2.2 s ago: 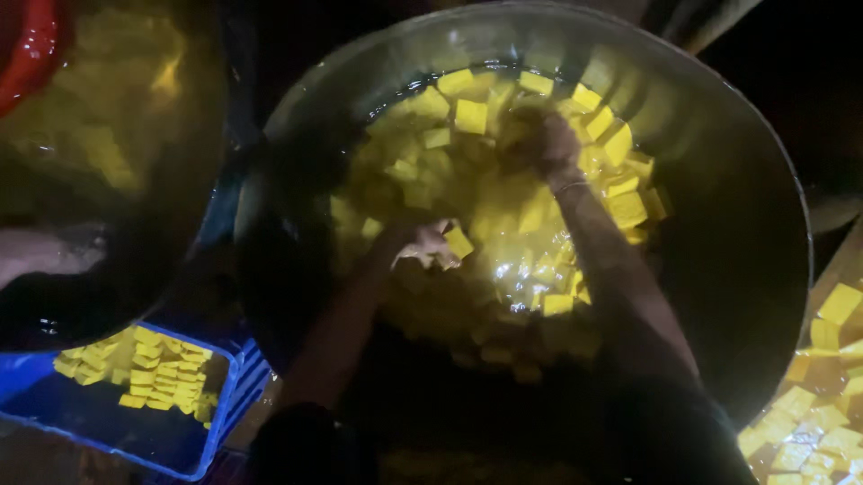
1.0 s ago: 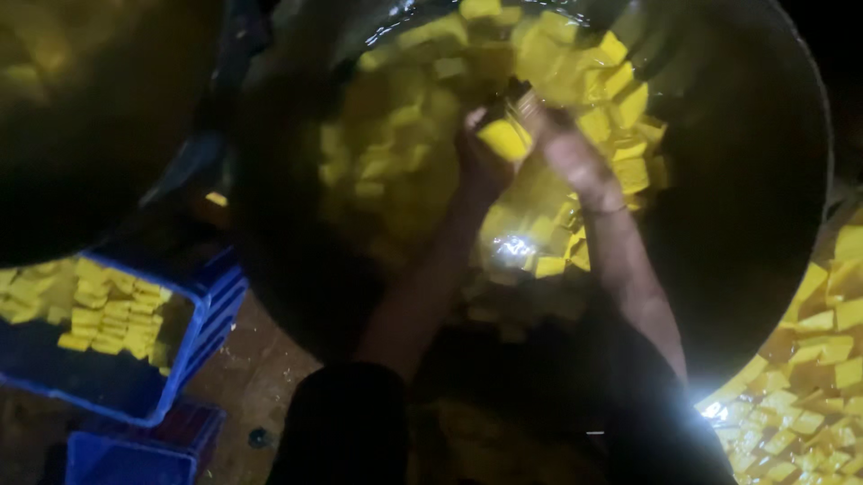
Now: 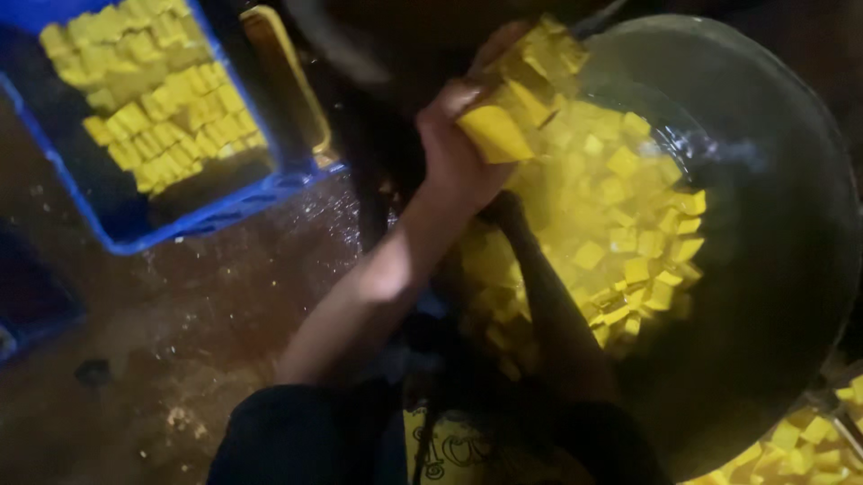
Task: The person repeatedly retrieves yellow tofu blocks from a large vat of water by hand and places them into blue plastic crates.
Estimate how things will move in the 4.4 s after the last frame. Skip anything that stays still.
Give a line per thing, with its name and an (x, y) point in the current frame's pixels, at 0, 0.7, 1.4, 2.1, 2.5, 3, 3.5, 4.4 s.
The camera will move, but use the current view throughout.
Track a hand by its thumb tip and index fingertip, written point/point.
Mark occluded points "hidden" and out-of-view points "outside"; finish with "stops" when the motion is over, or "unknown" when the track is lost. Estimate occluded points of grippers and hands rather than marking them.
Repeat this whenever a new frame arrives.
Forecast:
stack of yellow tofu blocks: (520, 97) (300, 169) (192, 115) hidden hidden hidden hidden hidden
left hand: (464, 83)/(514, 36) (278, 156)/(311, 118) (196, 119)/(205, 110) (205, 207)/(171, 192) (294, 186)/(296, 160) (530, 238)/(558, 226) (484, 245)/(490, 236) (562, 207)/(552, 202)
right hand: (476, 203)/(477, 199) (293, 207)/(298, 171) (135, 113)/(136, 108) (210, 135)/(211, 129) (345, 293)/(350, 264) (546, 280)/(561, 262) (562, 266)/(555, 264) (643, 206)/(646, 188)

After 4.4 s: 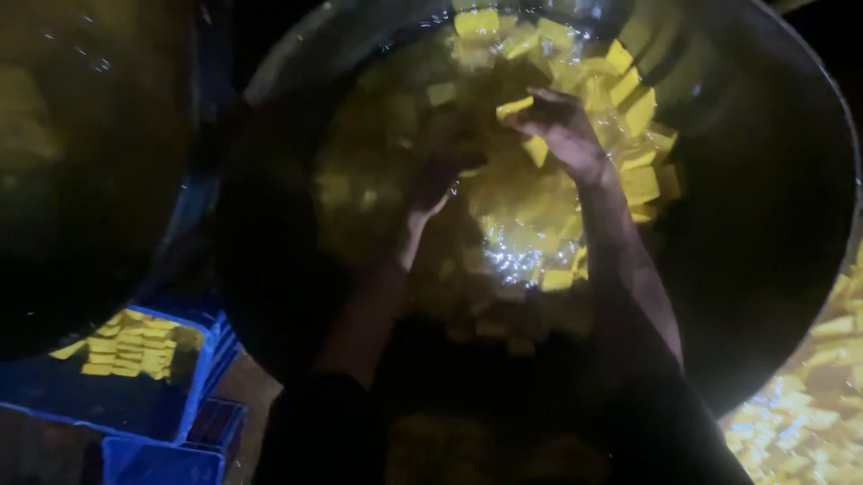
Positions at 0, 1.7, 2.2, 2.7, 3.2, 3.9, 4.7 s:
stack of yellow tofu blocks: (467, 167) hidden outside (112, 444) (120, 404) hidden hidden
right hand: (535, 132)/(527, 104) (488, 232)/(482, 224) (441, 264)/(444, 246) outside (85, 457)/(67, 401) (51, 283)/(45, 266) (298, 467)/(293, 425)

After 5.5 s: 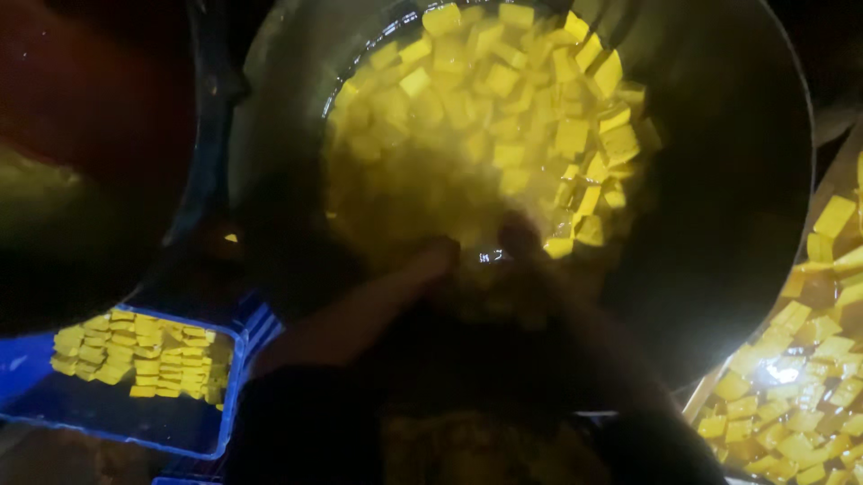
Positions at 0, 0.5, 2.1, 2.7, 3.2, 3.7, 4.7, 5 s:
stack of yellow tofu blocks: hidden hidden (448, 53) (280, 229) (109, 409) (153, 432) hidden hidden
left hand: (455, 257)/(458, 248) (446, 156)/(442, 145) (406, 32)/(439, 14) unknown
right hand: (489, 227)/(491, 214) (464, 120)/(483, 110) (493, 218)/(496, 194) (458, 231)/(460, 226) (314, 377)/(282, 352) (157, 462)/(99, 449) (249, 382)/(239, 358) (271, 484)/(263, 426)

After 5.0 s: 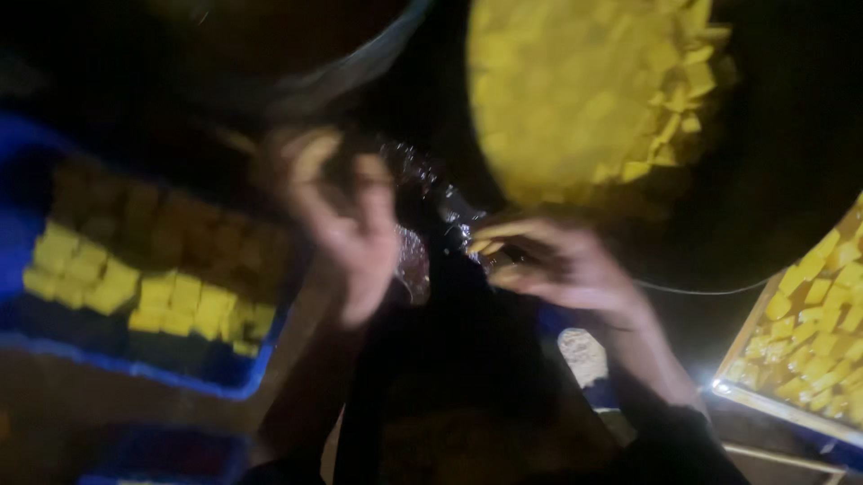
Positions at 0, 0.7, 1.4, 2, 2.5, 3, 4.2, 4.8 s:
stack of yellow tofu blocks: hidden hidden hidden hidden (570, 59) (637, 40) outside (333, 167)
left hand: (367, 170)/(326, 146) (572, 162)/(576, 152) (520, 128)/(520, 122) (517, 48)/(514, 38) (565, 36)/(579, 31) (594, 19)/(620, 14) outside (296, 175)/(288, 120)
right hand: (505, 284)/(484, 232) (545, 192)/(540, 183) (595, 19)/outside (579, 17)/outside (657, 31)/(652, 16) (681, 2)/outside (520, 169)/(514, 151) (516, 195)/(487, 158)

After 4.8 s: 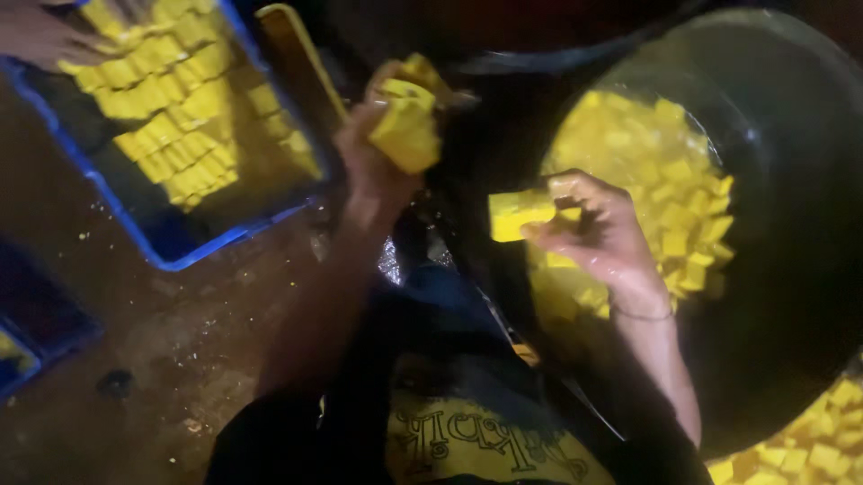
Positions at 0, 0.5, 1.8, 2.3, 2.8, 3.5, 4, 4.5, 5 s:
stack of yellow tofu blocks: (407, 119) (306, 194) hidden hidden hidden hidden hidden hidden hidden
stack of yellow tofu blocks: hidden hidden hidden hidden hidden hidden (576, 197) (572, 158) (585, 110)
left hand: (379, 101)/(400, 62) (313, 174)/(332, 146) (273, 136)/(256, 108) (499, 232)/(522, 228) (470, 224)/(482, 219) (550, 215)/(550, 208) (564, 183)/(574, 193) (569, 151)/(572, 146) (577, 88)/(595, 97)
right hand: (530, 236)/(528, 192) (284, 215)/(269, 154) (325, 292)/(329, 262) (501, 268)/(508, 256) (476, 272)/(478, 262) (593, 178)/(599, 176) (599, 210)/(607, 200) (593, 160)/(597, 146) (575, 157)/(577, 155)

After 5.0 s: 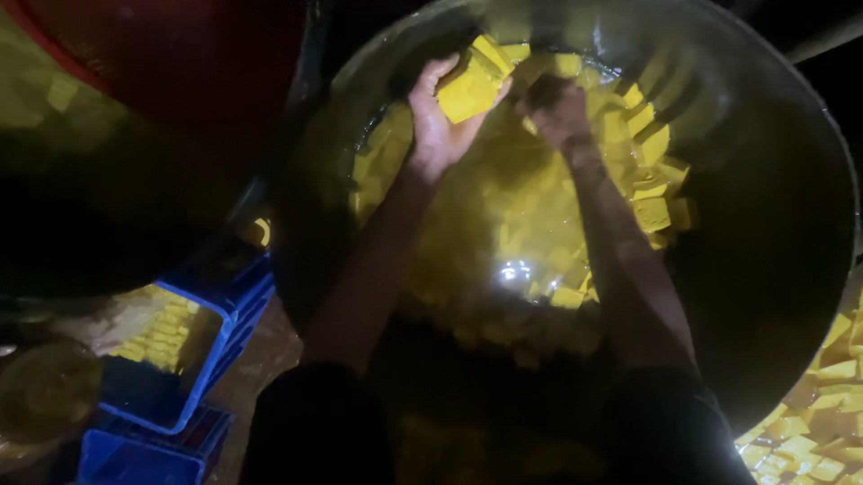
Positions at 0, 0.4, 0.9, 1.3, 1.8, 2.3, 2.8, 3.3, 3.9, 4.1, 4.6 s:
stack of yellow tofu blocks: (475, 81) (394, 121) (147, 323) (142, 376) (142, 341) hidden hidden hidden hidden hidden hidden
left hand: (447, 61)/(479, 55) (362, 141)/(379, 112) (110, 362)/(135, 312) (144, 359)/(152, 311) (99, 342)/(122, 300) (211, 280)/(238, 276) (103, 396)/(52, 375) (455, 249)/(454, 235) (462, 186)/(454, 177) (457, 183)/(448, 176) (482, 156)/(491, 153)
right hand: (524, 102)/(525, 99) (456, 133)/(464, 128) (278, 384)/(258, 353) (120, 428)/(95, 401) (124, 359)/(112, 319) (230, 351)/(222, 331) (216, 475)/(212, 428) (461, 268)/(464, 249) (498, 226)/(498, 221) (509, 169)/(520, 160) (534, 202)/(529, 185)

